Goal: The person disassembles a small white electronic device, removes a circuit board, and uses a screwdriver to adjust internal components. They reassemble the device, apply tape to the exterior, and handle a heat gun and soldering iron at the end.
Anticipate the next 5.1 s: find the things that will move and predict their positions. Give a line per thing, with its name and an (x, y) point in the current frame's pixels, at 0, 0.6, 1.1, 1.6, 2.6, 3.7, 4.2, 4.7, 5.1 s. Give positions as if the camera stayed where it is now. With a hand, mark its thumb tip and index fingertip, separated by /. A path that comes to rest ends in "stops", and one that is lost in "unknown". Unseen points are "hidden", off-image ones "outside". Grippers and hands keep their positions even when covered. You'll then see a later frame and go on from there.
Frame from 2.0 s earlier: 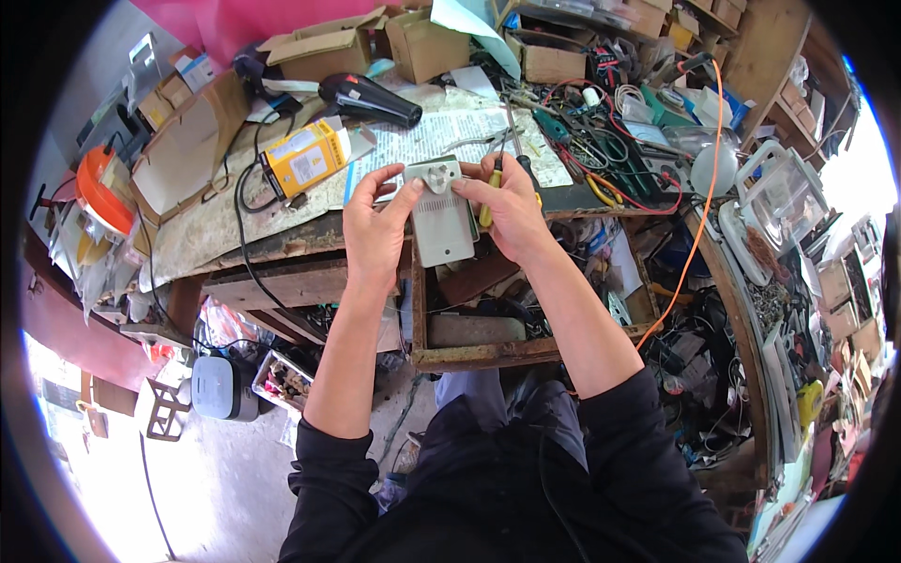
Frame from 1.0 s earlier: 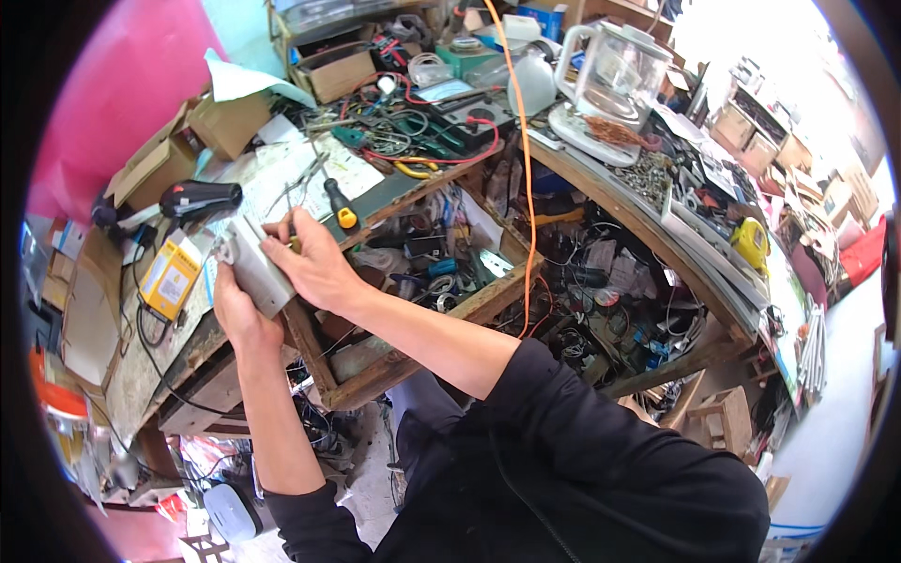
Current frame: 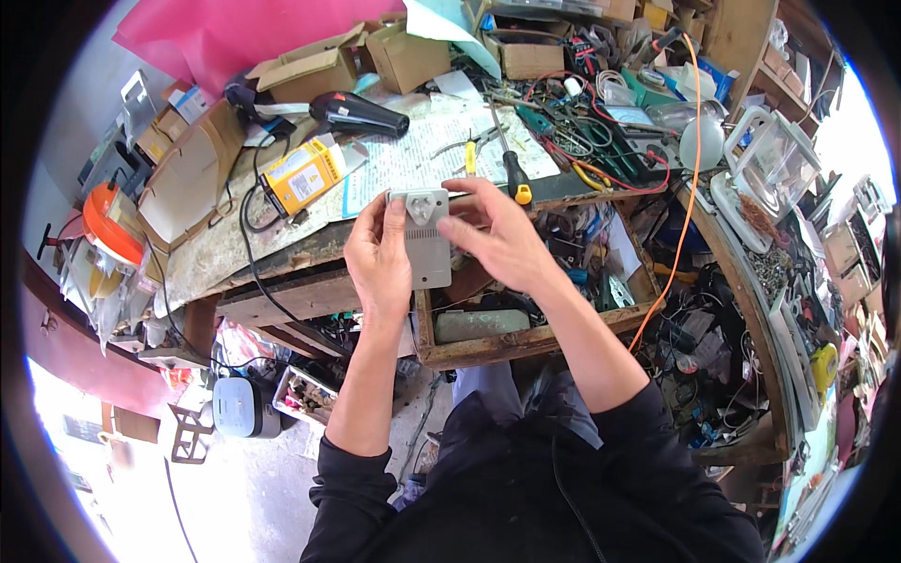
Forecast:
white plug-in electronic device: (425, 239) (456, 242) (465, 247) (462, 254) (459, 263) (460, 286) (460, 287) (466, 290) (470, 295)
left hand: (398, 201)/(394, 195) (471, 251)/(433, 198) (480, 257)/(443, 207) (482, 264)/(445, 212) (478, 284)/(444, 221) (472, 286)/(458, 255) (472, 285)/(460, 255) (473, 282)/(469, 253) (476, 287)/(472, 261)
right hand: (443, 223)/(449, 187) (482, 233)/(479, 191) (469, 294)/(490, 213) (473, 296)/(483, 222) (479, 307)/(480, 228) (477, 278)/(485, 267) (477, 277)/(486, 277) stops

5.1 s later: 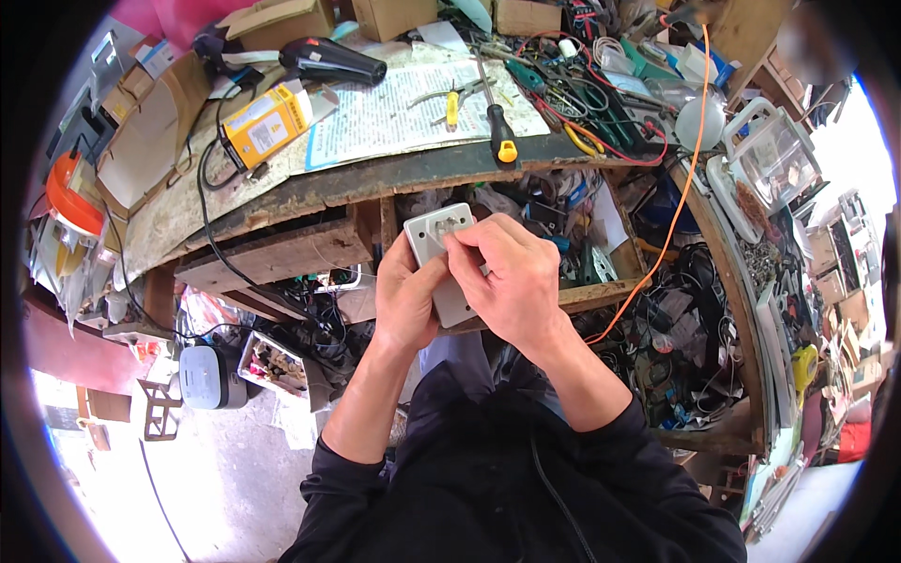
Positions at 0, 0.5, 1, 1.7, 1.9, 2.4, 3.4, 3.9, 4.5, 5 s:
white plug-in electronic device: (445, 260) (444, 261) (441, 260) (445, 271) (442, 271) (456, 276) (471, 275) (479, 280) stops
orange power cord: (688, 183) (688, 183) (688, 183) (688, 183) (688, 183) (688, 183) (639, 216) (674, 209) (665, 180) (656, 183)
left hand: (452, 252)/(448, 223) (450, 251)/(448, 226) (447, 247)/(444, 223) (446, 253)/(446, 226) (444, 252)/(451, 226) (460, 256)/(458, 230) (477, 256)/(469, 232) (485, 264)/(475, 239) (491, 257)/(483, 238) (496, 260)/(489, 242)
right hand: (456, 240)/(462, 240) (455, 241)/(469, 247) (452, 237)/(462, 237) (473, 238)/(475, 230) (469, 237)/(473, 229) (479, 247)/(483, 239) (601, 299)/(609, 290) (625, 302)/(628, 304) (649, 211)/(652, 216) (643, 213)/(644, 203)

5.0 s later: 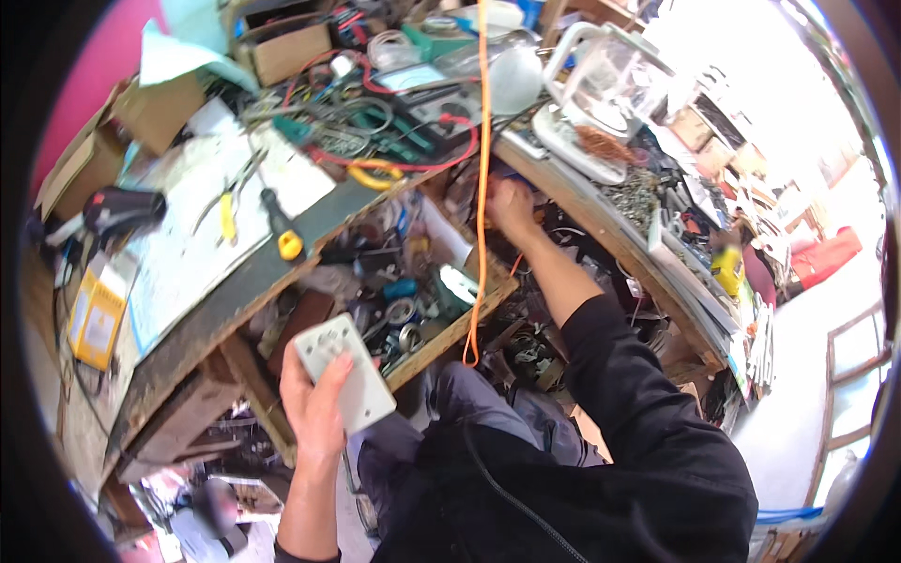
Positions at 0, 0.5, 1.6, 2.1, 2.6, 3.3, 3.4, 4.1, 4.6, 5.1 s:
white plug-in electronic device: (343, 373) (349, 364) (307, 364) (283, 356) (281, 359) (289, 363) (290, 363) (287, 371) stops
orange power cord: (483, 176) (459, 178) stops
left hand: (343, 355)/(331, 331) (351, 348)/(334, 326) (305, 358)/(288, 323) (277, 348)/(261, 325) (276, 351)/(260, 324) (286, 355)/(266, 329) (288, 355)/(267, 329) (280, 360)/(278, 332) stops
right hand: (490, 197)/(488, 186) (523, 200)/(530, 186) (297, 317)/(302, 309) (202, 240)/(203, 239) (194, 245)/(190, 238) (271, 320)/(266, 313) (272, 319)/(265, 311) (269, 329)/(262, 320) (270, 323)/(264, 317) (275, 323)/(268, 317)

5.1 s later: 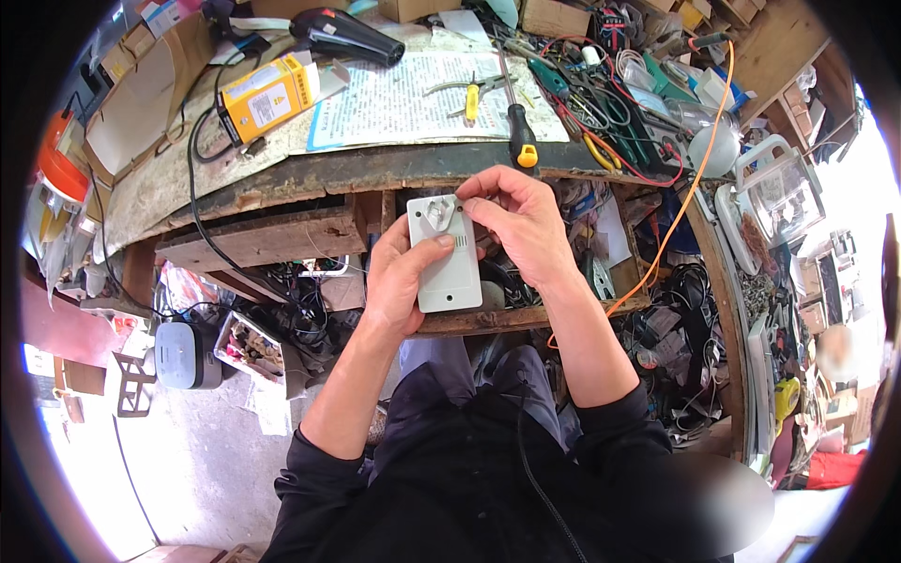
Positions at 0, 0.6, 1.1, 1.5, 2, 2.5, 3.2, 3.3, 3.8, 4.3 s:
right hand: (466, 205)/(462, 196) (447, 129)/(446, 125) (402, 83)/(401, 84) (402, 131)/(397, 131) (445, 199)/(431, 197) (443, 205)/(429, 195) (389, 89)/(389, 89) (366, 89)/(367, 89) (364, 90)/(364, 92) (440, 198)/(444, 184)

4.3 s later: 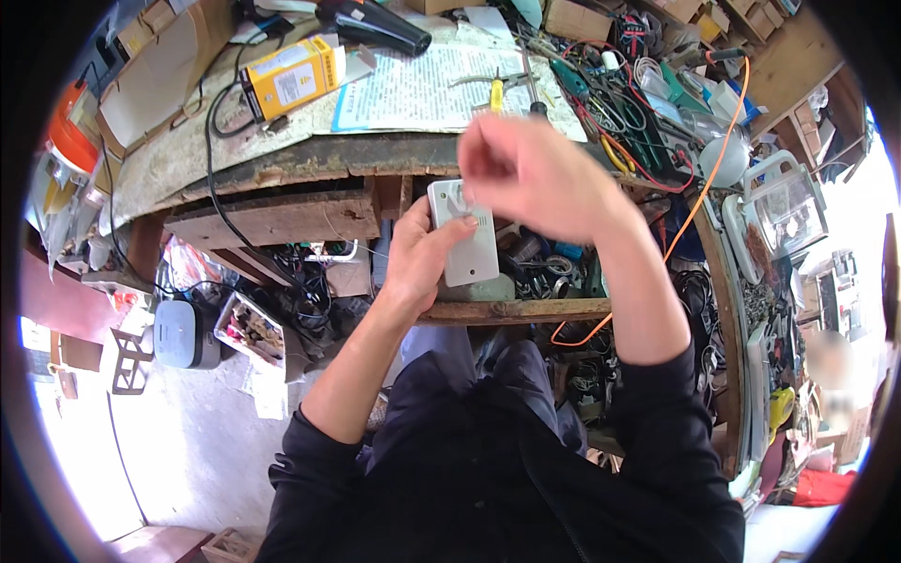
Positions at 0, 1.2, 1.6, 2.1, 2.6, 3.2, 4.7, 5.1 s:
small yellow screwdriver: (497, 93) (497, 93) (497, 93) (509, 69) (517, 199) (467, 188) (466, 162) (469, 162)
right hand: (465, 184)/(470, 171) (476, 264)/(493, 249) (489, 171)/(502, 159) (505, 78)/(502, 63) (506, 195)/(502, 185) (487, 192)/(474, 181) (442, 180)/(440, 110) (460, 175)/(460, 111)

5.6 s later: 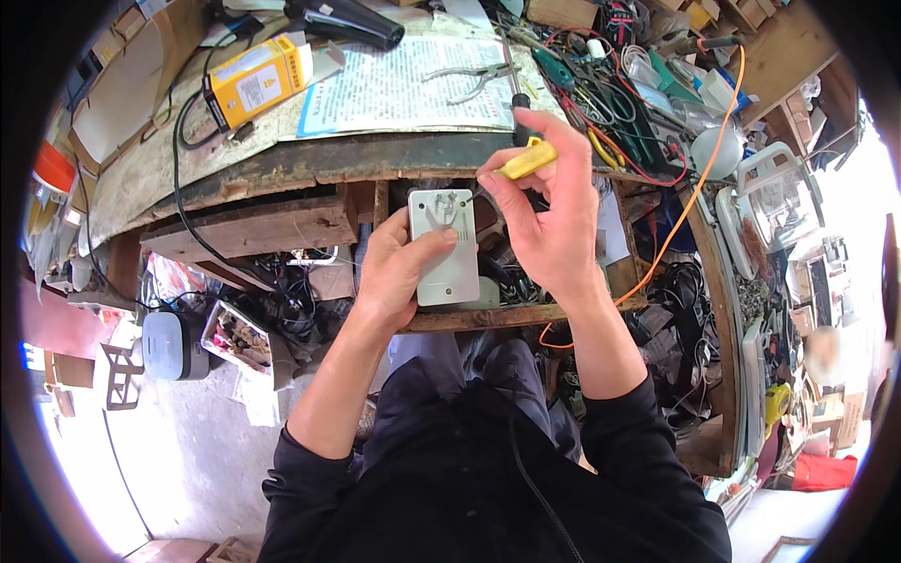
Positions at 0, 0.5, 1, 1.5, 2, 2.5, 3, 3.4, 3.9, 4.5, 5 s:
small yellow screwdriver: (517, 169) (511, 176) (519, 173) (497, 180) (502, 169) (501, 175) (500, 175) (528, 229) (493, 273) (480, 285) (487, 285)
right hand: (488, 174)/(519, 115) (485, 182)/(518, 125) (492, 178)/(527, 120) (482, 186)/(486, 119) (479, 186)/(497, 113) (482, 183)/(492, 116) (470, 189)/(494, 121) (500, 236)/(530, 165) (474, 281)/(482, 217) (462, 290)/(469, 225) (479, 289)/(478, 220)

